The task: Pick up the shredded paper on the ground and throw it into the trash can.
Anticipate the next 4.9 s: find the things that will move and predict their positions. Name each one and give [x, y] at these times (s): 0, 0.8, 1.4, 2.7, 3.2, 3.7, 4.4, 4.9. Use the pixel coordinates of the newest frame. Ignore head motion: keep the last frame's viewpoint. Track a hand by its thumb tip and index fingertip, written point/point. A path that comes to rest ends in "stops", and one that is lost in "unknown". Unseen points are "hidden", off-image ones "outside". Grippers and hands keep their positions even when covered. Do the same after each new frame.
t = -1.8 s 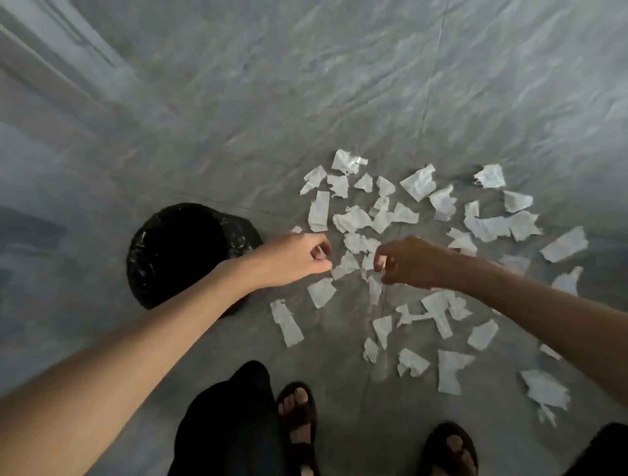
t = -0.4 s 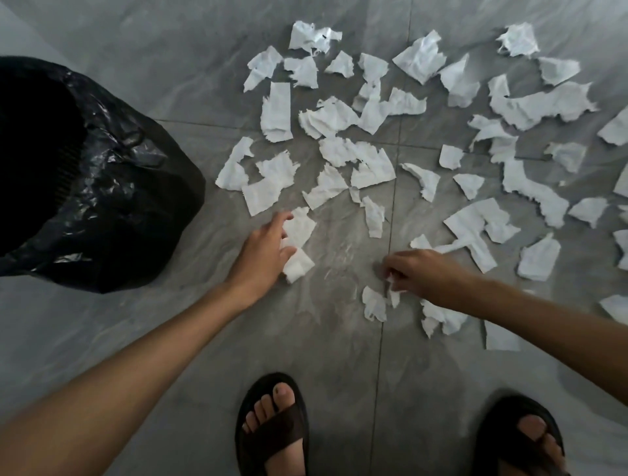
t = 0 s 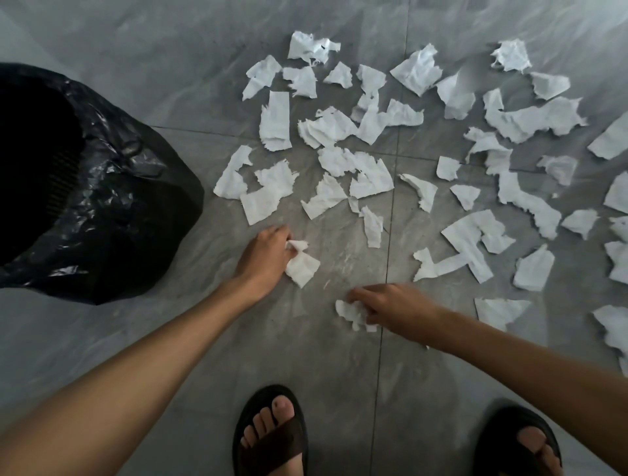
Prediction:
white paper scraps: [301, 265] [302, 248] [44, 107] hidden hidden hidden hidden hidden
white paper scraps: [355, 314] [365, 235] [176, 89] hidden hidden hidden hidden hidden
white paper scraps: [269, 191] [269, 191] [269, 191] [269, 191] [285, 187] [242, 170] [144, 52] [15, 160]
white paper scraps: [361, 171] [361, 171] [361, 171] [361, 171] [350, 174] [343, 175] [287, 155] outside
left hand: [295, 249]/[290, 244] [296, 233]/[290, 232] [8, 97]/[6, 89] [266, 203]/[262, 179] [282, 207]/[273, 206] [245, 180]/[232, 158] [148, 53]/[132, 29] [13, 190]/outside
right hand: [368, 316]/[346, 297] [376, 237]/[369, 235] [191, 102]/[193, 92] [317, 205]/[316, 202] [366, 182]/[369, 178] [354, 177]/[359, 175] [292, 152]/[287, 151] outside

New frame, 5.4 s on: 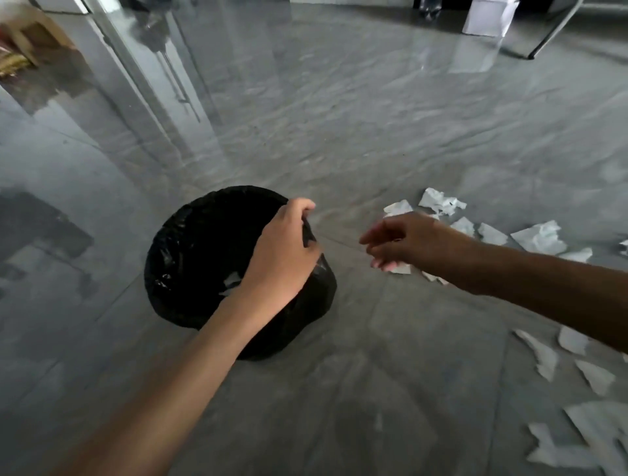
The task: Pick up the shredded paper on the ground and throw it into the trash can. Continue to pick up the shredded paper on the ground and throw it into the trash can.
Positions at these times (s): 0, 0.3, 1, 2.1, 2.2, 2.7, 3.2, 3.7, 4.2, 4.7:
white paper scraps: [557, 449] [557, 449] [576, 456] [555, 374] [561, 344] [362, 202] hidden hidden hidden hidden
white paper scraps: outside outside outside [568, 438] [557, 427] [464, 238] [274, 234] hidden hidden hidden
left hand: [312, 238]/[314, 203] [510, 295]/[516, 260] [562, 466]/[578, 459] [558, 373]/[557, 369] [561, 348]/[563, 348] [363, 205]/[365, 202] [227, 271]/[232, 258] [325, 222]/[330, 205] [402, 267]/[407, 253] [394, 265]/[390, 260]
right hand: [372, 254]/[362, 245] [593, 384]/[577, 377] outside [596, 453]/[598, 450] [587, 439]/[589, 439] [469, 238]/[479, 242] [270, 231]/[270, 228] [396, 217]/[388, 212] [448, 271]/[448, 265] [442, 266]/[443, 266]

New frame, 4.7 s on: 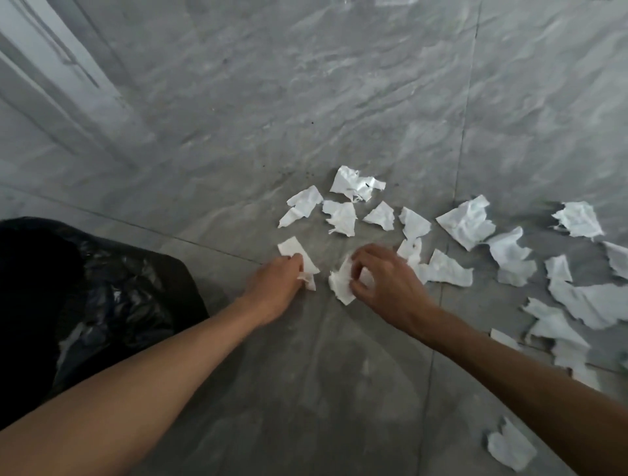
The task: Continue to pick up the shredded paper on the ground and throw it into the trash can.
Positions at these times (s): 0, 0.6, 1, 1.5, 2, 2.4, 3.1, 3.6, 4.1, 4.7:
white paper scraps: [299, 260] [311, 211] [294, 219] outside hidden hidden hidden hidden hidden hidden
white paper scraps: [347, 280] [351, 289] [340, 233] [198, 235] outside hidden hidden hidden hidden hidden
small white paper scraps: hidden hidden hidden [253, 294] [253, 294] [253, 294] [291, 288] [391, 225] [405, 273] [360, 231]
white paper scraps: [442, 270] [442, 270] [442, 270] hidden hidden hidden [432, 273] [438, 284] [433, 285] [371, 283]
left hand: [301, 280]/[297, 273] [304, 225]/[303, 225] [297, 224]/[278, 230] [25, 277]/outside outside [140, 274]/[147, 237] [280, 287]/[287, 288] [387, 230]/[387, 231] [396, 273]/[415, 260] [365, 229]/[361, 224]
right hand: [352, 283]/[353, 281] [359, 292]/[354, 276] [347, 240]/[347, 230] [186, 242]/[184, 239] outside/[8, 276] [244, 259]/[224, 252] [410, 293]/[416, 283] [439, 287]/[444, 285] [443, 293]/[440, 289] [374, 289]/[376, 281]

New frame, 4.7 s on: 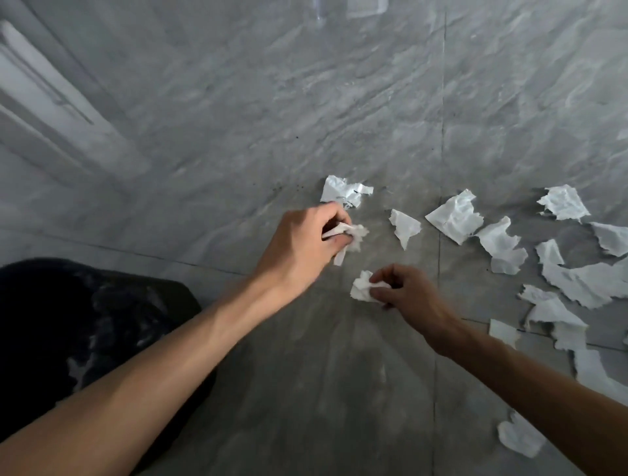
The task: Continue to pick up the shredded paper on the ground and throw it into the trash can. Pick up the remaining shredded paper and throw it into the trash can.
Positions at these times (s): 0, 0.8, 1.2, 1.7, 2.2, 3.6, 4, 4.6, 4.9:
black-lined trash can: [83, 339] [83, 339] [83, 339] [83, 339] [83, 339] [83, 339] [83, 339] [83, 339] [111, 348]
white paper scraps: [367, 287] outside hidden hidden hidden hidden hidden hidden hidden
crumpled white paper scraps: [344, 191] [344, 191] [344, 191] [344, 191] [363, 195] [332, 214] [48, 318] hidden hidden
white paper scraps: [404, 227] [404, 227] [404, 227] [396, 225] [482, 244] [360, 257] [71, 285] hidden hidden
left hand: [351, 236]/[347, 232] [25, 402]/[20, 350] [137, 260]/[141, 229] [337, 238]/[328, 218] [357, 204]/[353, 197] [341, 217]/[329, 219] [49, 327]/[41, 332] outside/[3, 364] [56, 337]/[69, 317]
right hand: [370, 292]/[371, 284] [38, 350]/[8, 336] [241, 266]/[223, 262] [395, 235]/[393, 222] [469, 250]/[479, 231] [365, 251]/[369, 258] [72, 273]/[75, 273] [73, 308]/[100, 264] [132, 292]/[161, 301]

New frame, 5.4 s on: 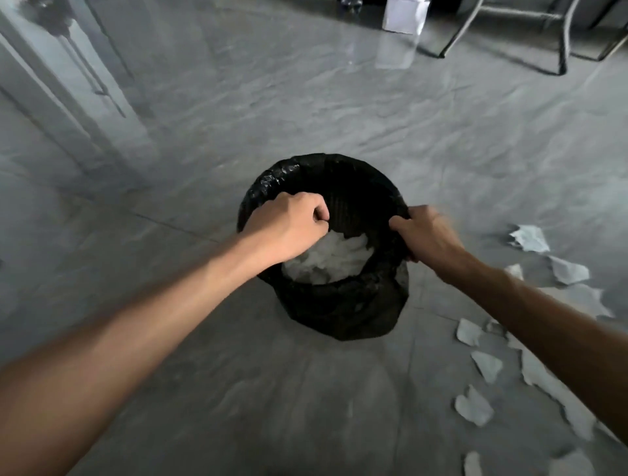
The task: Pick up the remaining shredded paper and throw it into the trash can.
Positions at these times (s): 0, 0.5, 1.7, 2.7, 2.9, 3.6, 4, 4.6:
small white paper scraps: [487, 365] [487, 365] [495, 373] [558, 230] [391, 212] hidden hidden hidden
white paper scraps: [473, 463] [473, 463] [535, 465] [516, 284] [455, 212] hidden hidden hidden
white paper scraps: [507, 319] [507, 319] [507, 319] [507, 319] [507, 319] [507, 319] [507, 319] [522, 340]
white paper scraps: [556, 391] [556, 391] [556, 391] [556, 391] [556, 391] [556, 391] [556, 391] [611, 398]
left hand: [323, 222]/[329, 220] [515, 301]/[515, 296] [504, 368]/[499, 365] [547, 221]/[546, 216] [385, 209]/[390, 208] [421, 217]/[437, 203] [536, 324]/[545, 316] [521, 331]/[520, 327]
right hand: [392, 223]/[399, 243] [522, 365]/[519, 356] [543, 472]/[550, 451] [523, 280]/[522, 278] [465, 211]/[460, 210] [480, 245]/[471, 233] [570, 400]/[572, 381] [613, 420]/[621, 419]

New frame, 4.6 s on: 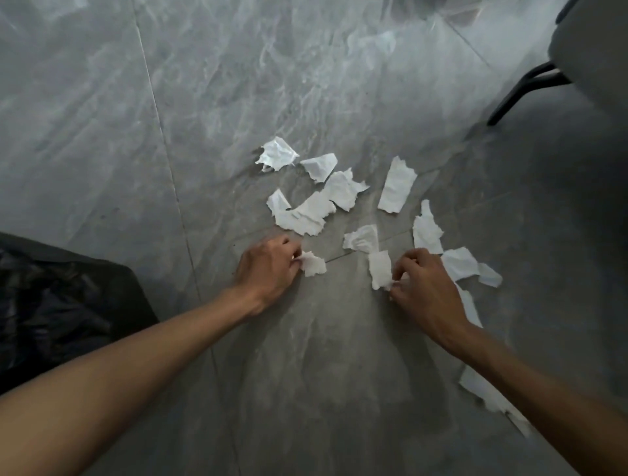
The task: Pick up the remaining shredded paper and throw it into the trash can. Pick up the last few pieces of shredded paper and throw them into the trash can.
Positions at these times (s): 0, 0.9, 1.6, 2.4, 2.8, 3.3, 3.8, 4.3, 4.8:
white paper scraps: [310, 263] [310, 216] [214, 189] hidden hidden hidden hidden hidden hidden
white paper scraps: [383, 270] [361, 249] [278, 260] outside hidden hidden hidden hidden hidden
white paper scraps: [486, 390] [486, 390] [486, 390] [486, 390] [486, 390] [486, 390] [488, 391] [530, 361] [511, 370]
folded white paper scrap: [470, 307] [470, 307] [470, 307] [470, 307] [470, 307] [470, 307] [470, 307] [470, 307] [472, 320]
left hand: [299, 260]/[296, 257] [303, 227]/[307, 207] [210, 187]/[207, 176] outside outside [315, 299]/[324, 278] [383, 287]/[380, 270] [364, 273]/[365, 272] [461, 315]/[457, 312]
right hand: [394, 285]/[397, 281] [367, 248]/[368, 247] [282, 259]/[280, 262] outside outside [416, 313]/[406, 302] [491, 385]/[488, 372] [535, 359]/[534, 361] [517, 376]/[538, 382]

